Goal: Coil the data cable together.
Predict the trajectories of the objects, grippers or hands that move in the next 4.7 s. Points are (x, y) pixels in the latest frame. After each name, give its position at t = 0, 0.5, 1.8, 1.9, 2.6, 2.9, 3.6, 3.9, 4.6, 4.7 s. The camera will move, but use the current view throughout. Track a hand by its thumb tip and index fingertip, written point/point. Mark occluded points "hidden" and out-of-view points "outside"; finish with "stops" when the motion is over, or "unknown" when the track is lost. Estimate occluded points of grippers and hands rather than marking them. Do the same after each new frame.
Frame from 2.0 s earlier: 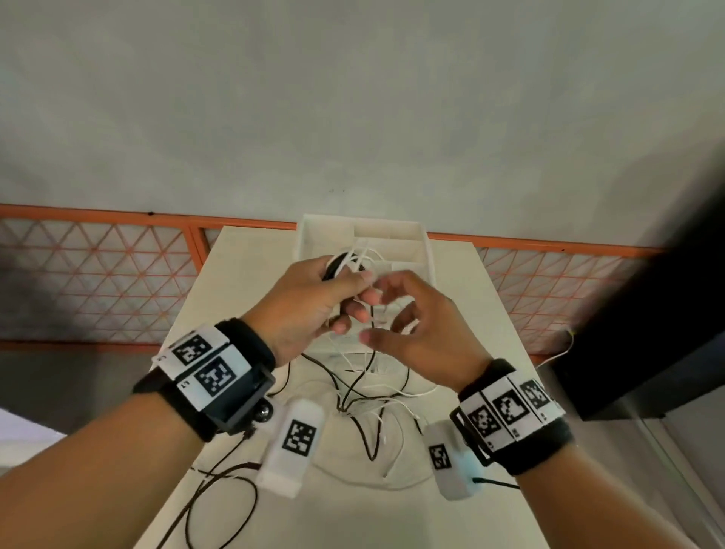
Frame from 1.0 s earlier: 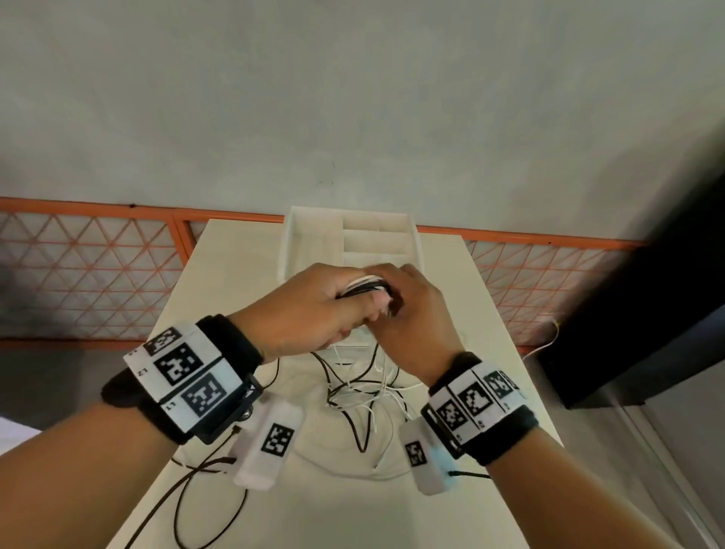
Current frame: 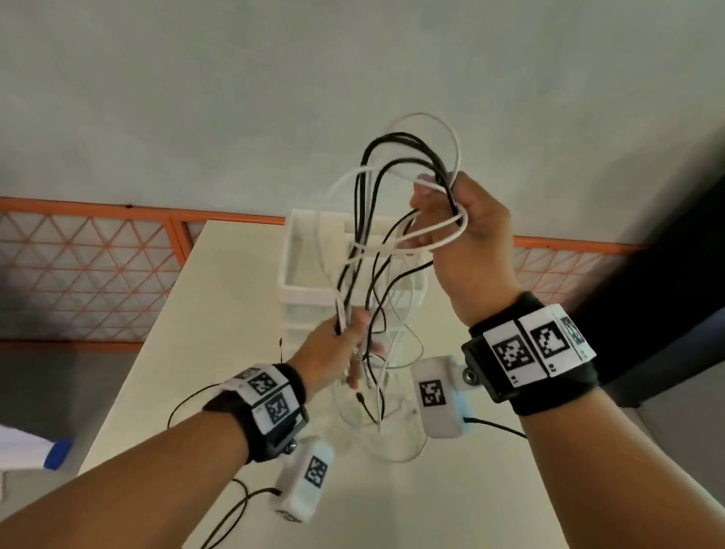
bundle of black and white cables: (391, 215) (400, 298) (369, 296) (382, 288) (394, 290) (387, 290) (392, 374) (412, 361) (385, 374) (385, 374)
flat white data cable: (391, 441) (391, 441) (391, 441) (391, 441) (391, 441) (391, 441) (391, 441) (391, 441) (391, 441) (315, 466)
left hand: (367, 311)/(377, 325) (309, 322)/(302, 350) (269, 259)/(271, 287) (283, 272)/(294, 302) (267, 307)/(270, 333) (264, 299)/(265, 328) (310, 379)/(290, 396) (362, 386)/(337, 403) (293, 387)/(288, 409) (302, 386)/(295, 406)
right hand: (418, 190)/(409, 199) (485, 282)/(490, 299) (461, 355)/(466, 373) (467, 324)/(468, 348) (527, 285)/(510, 267) (502, 297)/(497, 307) (485, 342)/(487, 319) (353, 409)/(352, 396) (345, 461)/(347, 452) (329, 492)/(337, 468)

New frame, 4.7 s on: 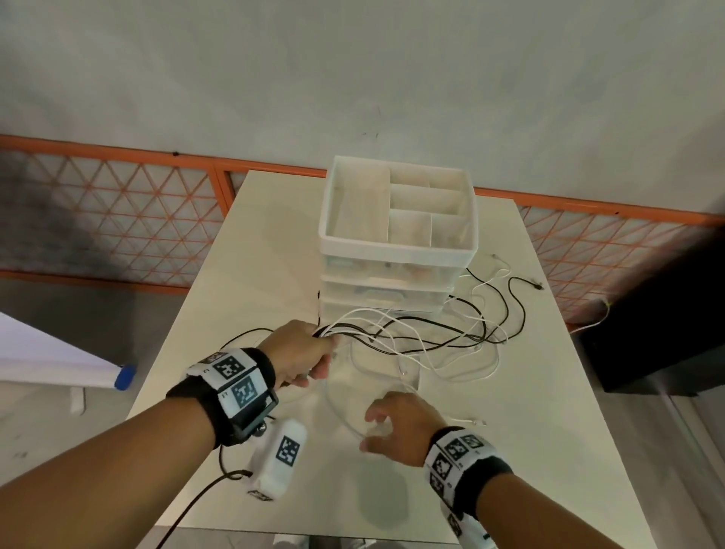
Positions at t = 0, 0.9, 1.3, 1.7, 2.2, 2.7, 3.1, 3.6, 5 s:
bundle of black and white cables: (425, 335) (426, 324) (414, 300) (412, 318) (404, 317) (404, 321) (428, 327) (428, 324) (405, 320)
flat white data cable: (357, 419) (526, 231) (504, 346) (568, 226) (554, 245) (523, 279) (613, 260) (456, 397) (442, 371)
left hand: (339, 339)/(332, 357) (346, 306)/(345, 337) (318, 249)/(317, 276) (320, 276)/(320, 302) (312, 275)/(308, 302) (318, 275)/(311, 303) (356, 294)/(349, 322) (359, 291)/(345, 308) (331, 297)/(330, 312)
right hand: (360, 441)/(368, 420) (570, 188)/(557, 198) (536, 326)/(544, 342) (592, 156)/(577, 172) (563, 187)/(558, 188) (583, 246)/(562, 259) (643, 74)/(619, 51) (528, 341)/(514, 309) (454, 366)/(468, 346)

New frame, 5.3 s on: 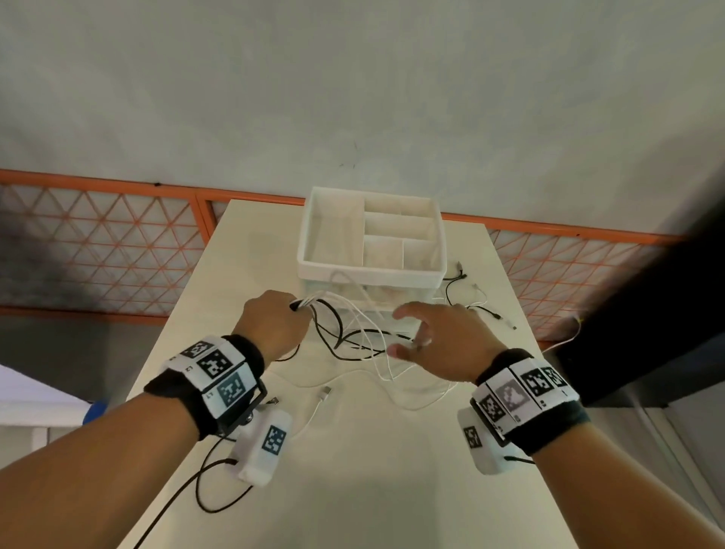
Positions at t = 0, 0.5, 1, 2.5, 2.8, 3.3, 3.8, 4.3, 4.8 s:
bundle of black and white cables: (365, 335) (383, 342) (354, 337) (429, 354) (431, 362) (433, 361) (414, 342) (403, 340) (410, 351)
flat white data cable: (408, 379) (424, 393) (344, 305) hidden hidden hidden hidden hidden hidden
black USB cable: hidden hidden hidden (210, 375) (243, 383) (275, 391) (309, 409) (356, 424) (337, 447)
left hand: (305, 307)/(300, 328) (301, 319)/(296, 332) (309, 316)/(295, 333) (255, 418)/(254, 403) (314, 384)/(307, 374) (324, 374)/(327, 370) (308, 355)/(312, 355) (359, 357)/(355, 356) (326, 291)/(336, 313)
right hand: (384, 348)/(395, 319) (446, 390)/(472, 360) (340, 377)/(345, 268) (355, 360)/(360, 380) (357, 362)/(360, 378) (359, 377)/(360, 386) (360, 329)/(352, 333) (357, 327)/(356, 340) (338, 356)/(337, 360)

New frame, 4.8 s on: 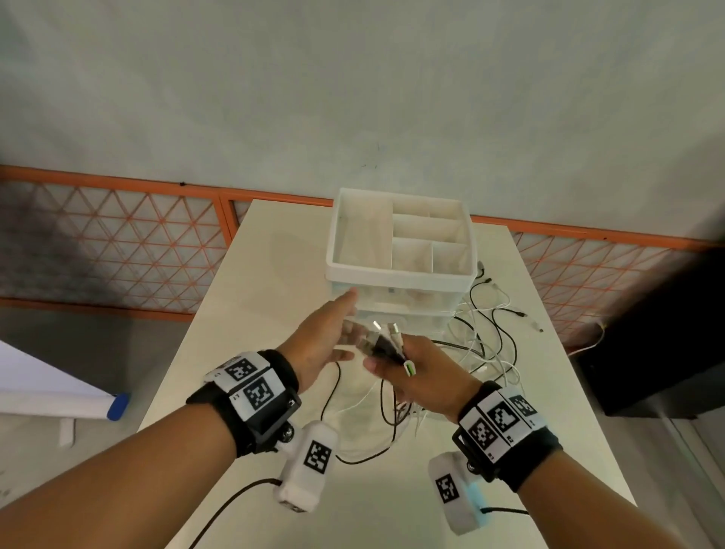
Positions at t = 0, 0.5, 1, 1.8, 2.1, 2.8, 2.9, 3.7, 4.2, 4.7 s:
bundle of black and white cables: (442, 357) (456, 349) (443, 342) (411, 321) (409, 324) (416, 322) (421, 325) (398, 289) (415, 308) (423, 284)
black USB cable: (368, 453) (373, 460) (400, 443) hidden hidden hidden hidden hidden hidden hidden
left hand: (357, 294)/(365, 316) (407, 325)/(391, 336) (405, 292)/(401, 306) (359, 261)/(344, 293) (355, 264)/(348, 300) (339, 254)/(330, 284) (342, 260)/(337, 290) (368, 267)/(353, 305) (400, 259)/(380, 287) (356, 289)/(362, 322)
right hand: (368, 360)/(367, 364) (369, 379)/(376, 365) (386, 362)/(390, 368) (500, 351)/(520, 330) (452, 339)/(460, 300) (523, 305)/(518, 314) (520, 301)/(507, 298) (414, 290)/(430, 291) (377, 337)/(397, 258) (472, 237)/(477, 273)

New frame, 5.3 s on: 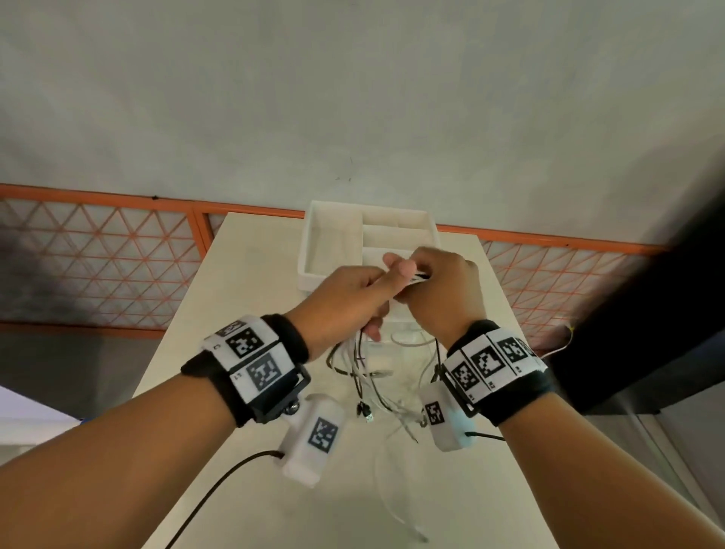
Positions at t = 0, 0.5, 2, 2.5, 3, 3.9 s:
bundle of black and white cables: (385, 317) (398, 280) (366, 288) (378, 287) (359, 290) (359, 317)
left hand: (411, 257)/(402, 309) (369, 236)/(360, 278) (331, 221)/(301, 265) (343, 219)/(317, 265) (311, 214)/(279, 261) (365, 272)/(343, 302)
right hand: (391, 271)/(403, 279) (426, 309)/(428, 305) (405, 357)/(417, 376) (450, 347)/(452, 368) (437, 420)/(450, 378) (366, 309)/(367, 288)

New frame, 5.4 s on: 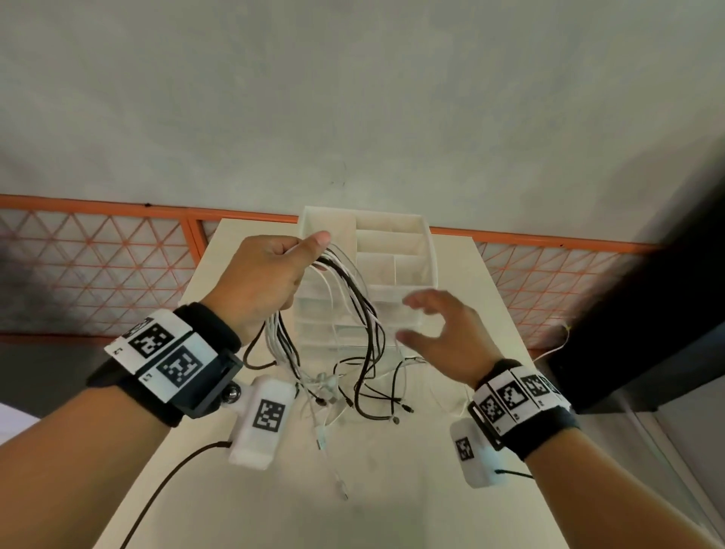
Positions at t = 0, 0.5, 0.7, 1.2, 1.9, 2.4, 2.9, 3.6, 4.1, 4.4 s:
bundle of black and white cables: (351, 311) (348, 319) (353, 315) (347, 290) (365, 321) (360, 287) (368, 290) (368, 302) (352, 297) (366, 307)
left hand: (323, 232)/(284, 270) (333, 243)/(292, 279) (321, 233)/(283, 272) (295, 197)/(263, 248) (359, 241)/(323, 281) (312, 199)/(313, 250) (306, 210)/(287, 261) (315, 233)/(288, 280) (280, 200)/(273, 257) (327, 223)/(302, 275)
right hand: (396, 335)/(404, 301) (354, 323)/(358, 312) (390, 316)/(393, 304) (465, 357)/(461, 365) (338, 319)/(351, 304) (398, 370)/(415, 393) (429, 371)/(437, 395) (430, 322)/(423, 353) (451, 376)/(463, 403) (438, 385)/(449, 377)

